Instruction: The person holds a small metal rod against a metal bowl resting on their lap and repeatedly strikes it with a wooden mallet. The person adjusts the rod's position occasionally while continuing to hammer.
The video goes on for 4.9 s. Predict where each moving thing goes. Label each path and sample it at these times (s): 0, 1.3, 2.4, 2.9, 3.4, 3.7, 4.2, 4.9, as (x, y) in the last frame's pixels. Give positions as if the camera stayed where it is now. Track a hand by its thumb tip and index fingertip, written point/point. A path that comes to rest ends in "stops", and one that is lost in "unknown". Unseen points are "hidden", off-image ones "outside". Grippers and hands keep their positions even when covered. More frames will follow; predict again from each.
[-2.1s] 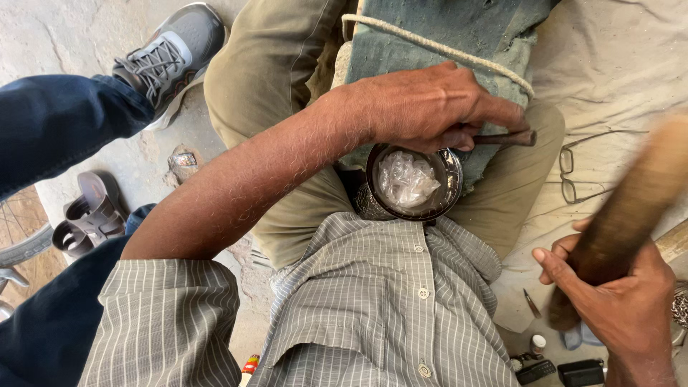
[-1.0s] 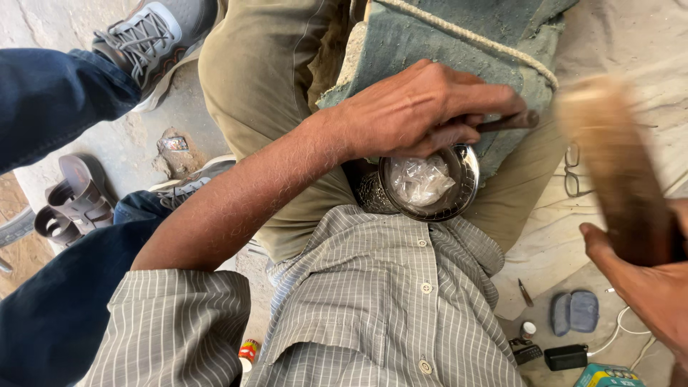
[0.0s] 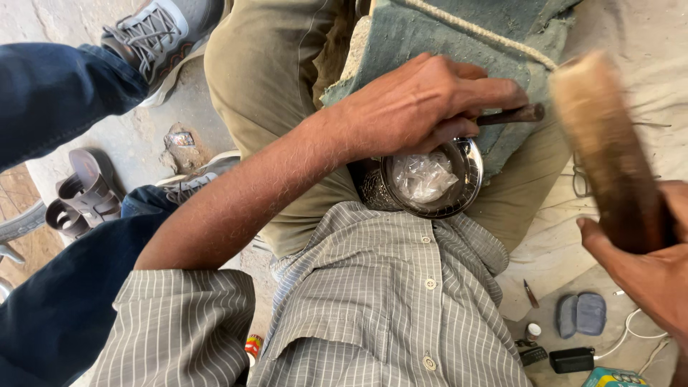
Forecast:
small dark metal rod: (500, 117) (491, 107) (486, 95) (471, 101) (479, 88) (471, 80) (447, 84) (447, 66)
wooden mallet stick: (612, 161) (663, 198) (645, 161) (634, 102) (627, 140) (622, 166) (601, 101) (586, 94)
left hand: (474, 135)/(525, 99) (464, 127)/(500, 88) (458, 113)/(505, 65) (448, 121)/(482, 76) (454, 105)/(499, 57) (439, 102)/(477, 52) (424, 111)/(448, 61) (422, 90)/(450, 36)
right hand: (589, 231)/(617, 221) (629, 203)/(620, 200) (607, 180)/(616, 176) (625, 188)/(624, 184) unknown

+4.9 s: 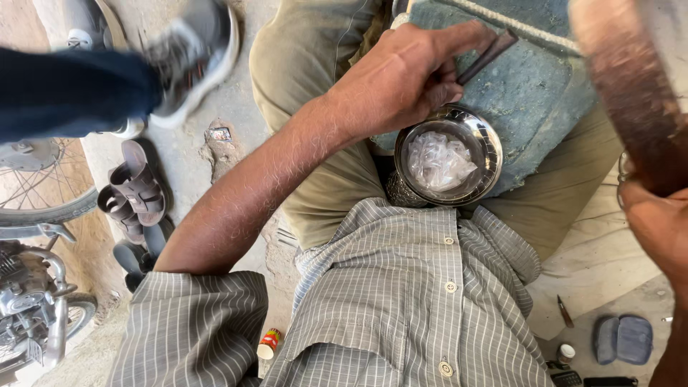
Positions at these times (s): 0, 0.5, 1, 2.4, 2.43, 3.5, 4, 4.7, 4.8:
small dark metal rod: (484, 61) (476, 68) (457, 71) (532, 103) (546, 105) (543, 102) (542, 119) (528, 116) (529, 115)
wooden mallet stick: (636, 97) (595, 93) (654, 78) (579, 187) (585, 195) outside (638, 169) (681, 147) outside
engraved metal bowl-mouthed vessel: (446, 157) (446, 157) (446, 157) (447, 208) (452, 207) (471, 173) stops
left hand: (457, 86)/(489, 30) (448, 92)/(483, 35) (440, 100)/(459, 52) (540, 130)/(556, 91) (551, 136)/(567, 98) (517, 126)/(571, 83) (520, 129)/(577, 103) (508, 129)/(553, 97) (506, 128)/(553, 94)
right hand: (624, 179)/(620, 180) (627, 156)/(632, 143) (642, 149)/(642, 144) (492, 208)/(523, 189) (496, 210)/(529, 194) (588, 235)/(632, 211) (616, 230)/(643, 219) (618, 216)/(651, 220) (626, 219)/(658, 232)

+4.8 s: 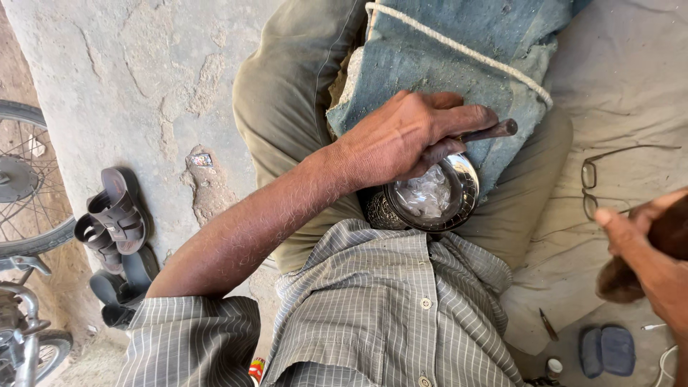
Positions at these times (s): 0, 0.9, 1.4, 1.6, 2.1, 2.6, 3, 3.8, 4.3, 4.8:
small dark metal rod: (479, 134) (494, 120) (483, 124) (475, 126) (466, 100) (476, 119) (460, 114) (453, 96) (444, 99) (434, 104)
wooden mallet stick: (661, 242) (653, 152) (632, 132) (635, 130) (650, 139) (575, 145) (565, 139) (583, 119) (564, 107) (635, 159)
left hand: (462, 147)/(498, 116) (469, 137)/(520, 95) (462, 140)/(507, 105) (454, 143)/(485, 107) (453, 125)/(480, 79) (447, 133)/(491, 93) (438, 131)/(467, 91) (430, 117)/(458, 70) (427, 120)/(447, 75) (418, 129)/(433, 89)
right hand: (586, 229)/(616, 240) (574, 215)/(606, 197) (591, 215)/(609, 197) (596, 209)/(609, 186) (605, 216)/(637, 169) (585, 218)/(597, 186) (587, 202)/(594, 176) (584, 194)/(598, 170) (588, 177)/(582, 158) (597, 180)/(599, 146)

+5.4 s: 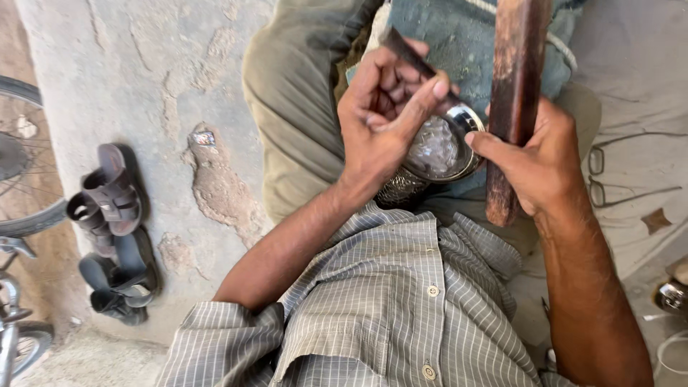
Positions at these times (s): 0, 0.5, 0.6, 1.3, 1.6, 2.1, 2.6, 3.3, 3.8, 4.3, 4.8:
small dark metal rod: (418, 67) (539, 85) (537, 73) (557, 120) (547, 134) (536, 121) (549, 124) (538, 109) (543, 112) (535, 97) (526, 80)
wooden mallet stick: (516, 91) (559, 157) (576, 156) (678, 230) (622, 214) (683, 230) (680, 194) (673, 244) (659, 240) (645, 234) (641, 267)
engraved metal bowl-mouthed vessel: (439, 147) (461, 156) (465, 153) (471, 131) stops
left hand: (442, 79)/(430, 39) (543, 111)/(578, 56) (534, 105)/(570, 46) (527, 134)/(587, 104) (523, 140)/(586, 127) (520, 132)/(563, 109) (521, 136)/(585, 107) (508, 120)/(566, 91) (515, 122)/(576, 88) (513, 108)/(559, 72) (506, 99)/(546, 63)
right hand: (476, 137)/(495, 121) (476, 189)/(502, 170) (500, 195)/(523, 169) (594, 258)/(630, 236) (596, 261)/(622, 265) (627, 271)/(637, 278) (601, 249)/(638, 239) (614, 264)/(632, 266) (604, 236)/(628, 231) (585, 241)/(597, 242) (607, 245)/(621, 248)

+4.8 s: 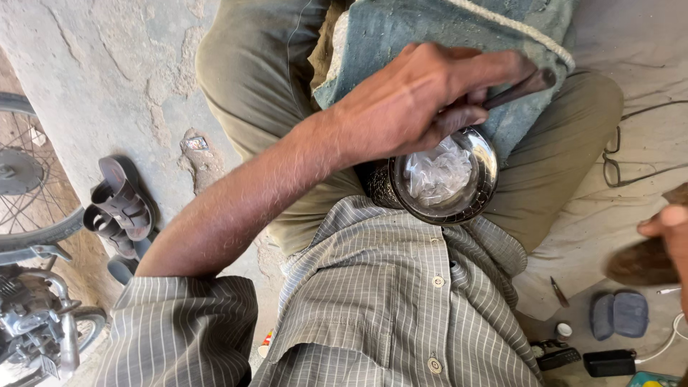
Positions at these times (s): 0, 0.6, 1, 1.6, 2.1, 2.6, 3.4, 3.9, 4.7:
small dark metal rod: (512, 94) (510, 96) (497, 104) (506, 92) (486, 95) (490, 78) (471, 91) (472, 81) (420, 145)
wooden mallet stick: (656, 253) (617, 131) (609, 129) (615, 128) (631, 164) (649, 206) (584, 117) (643, 240) (557, 178)
left hand: (491, 114)/(533, 75) (478, 109)/(541, 60) (469, 124)/(507, 82) (474, 112)/(532, 56) (460, 116)/(486, 74) (457, 102)/(507, 42) (444, 116)/(472, 67) (452, 113)/(474, 63) (434, 165)/(411, 124)
right hand: (620, 230)/(636, 232) (628, 196)/(639, 211) (632, 202)/(644, 218) (624, 201)/(633, 217) (620, 182)/(629, 199) (618, 181)/(624, 198) (615, 154)/(619, 177) (609, 210)/(621, 200) (519, 182)/(540, 165)

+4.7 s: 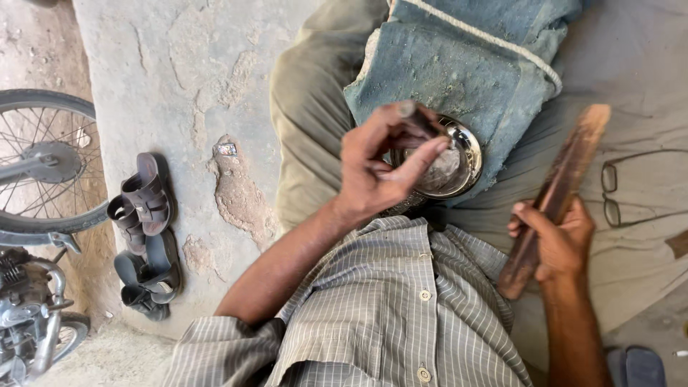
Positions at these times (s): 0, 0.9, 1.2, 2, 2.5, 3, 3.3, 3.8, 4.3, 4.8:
small dark metal rod: (427, 127) outside (469, 130) (462, 205) (453, 224) (401, 122) (444, 100) (463, 102) (476, 112) (481, 115)
wooden mallet stick: (555, 201) (542, 199) (538, 192) (539, 191) (542, 206) (550, 219) (579, 216) (658, 207) (628, 158) (634, 161)
left hand: (438, 148)/(421, 107) outside (462, 137)/(478, 113) (428, 237)/(446, 202) (425, 242)/(460, 221) (401, 143)/(411, 126) (438, 119)/(454, 86) (453, 123)/(473, 79) (464, 128)/(488, 93) (471, 131)/(499, 87)
right hand: (519, 202)/(539, 189) (511, 180)/(530, 169) (505, 181)/(522, 169) (507, 187)/(520, 176) (509, 202)/(526, 186) (514, 214)/(533, 202) (549, 218)/(572, 185) (580, 230)/(607, 212) (620, 234)/(650, 194) (627, 233)/(665, 187)

